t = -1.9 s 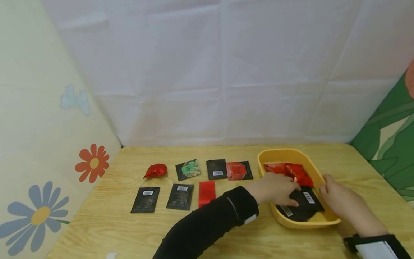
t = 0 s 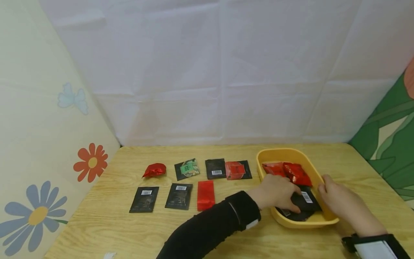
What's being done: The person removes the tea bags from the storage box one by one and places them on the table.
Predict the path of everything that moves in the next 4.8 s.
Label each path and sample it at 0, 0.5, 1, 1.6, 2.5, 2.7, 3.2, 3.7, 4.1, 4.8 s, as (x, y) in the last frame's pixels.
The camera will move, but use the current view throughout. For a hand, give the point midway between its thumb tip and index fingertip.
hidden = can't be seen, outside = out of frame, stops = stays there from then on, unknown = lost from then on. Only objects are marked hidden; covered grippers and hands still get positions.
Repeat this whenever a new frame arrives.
black tea bag with barcode: (305, 198) (298, 195) (275, 181) (250, 174) (239, 190) (238, 193) (239, 193) (240, 194) (237, 193) (237, 193)
left hand: (310, 205) (302, 202) (281, 188) (254, 180) (245, 195) (245, 196) (245, 198) (246, 198) (259, 189) (306, 204)

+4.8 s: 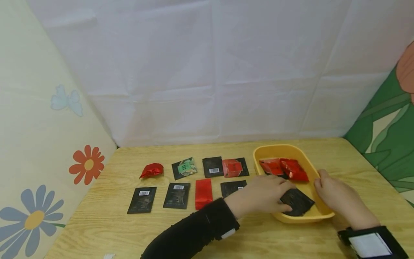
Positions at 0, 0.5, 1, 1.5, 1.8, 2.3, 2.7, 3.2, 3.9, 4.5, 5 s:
black tea bag with barcode: (297, 202) (301, 203) (301, 202) (300, 196) (294, 190) (294, 186) (271, 190) (224, 200) (163, 217) (141, 230) (139, 231)
left hand: (303, 199) (309, 206) (311, 205) (311, 197) (305, 196) (305, 193) (284, 197) (238, 205) (180, 216) (156, 229) (154, 232)

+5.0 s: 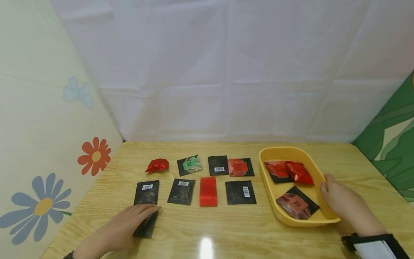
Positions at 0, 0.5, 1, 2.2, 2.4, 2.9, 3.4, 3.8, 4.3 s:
left hand: (158, 227) (168, 223) (218, 229) (316, 201) (313, 206) stops

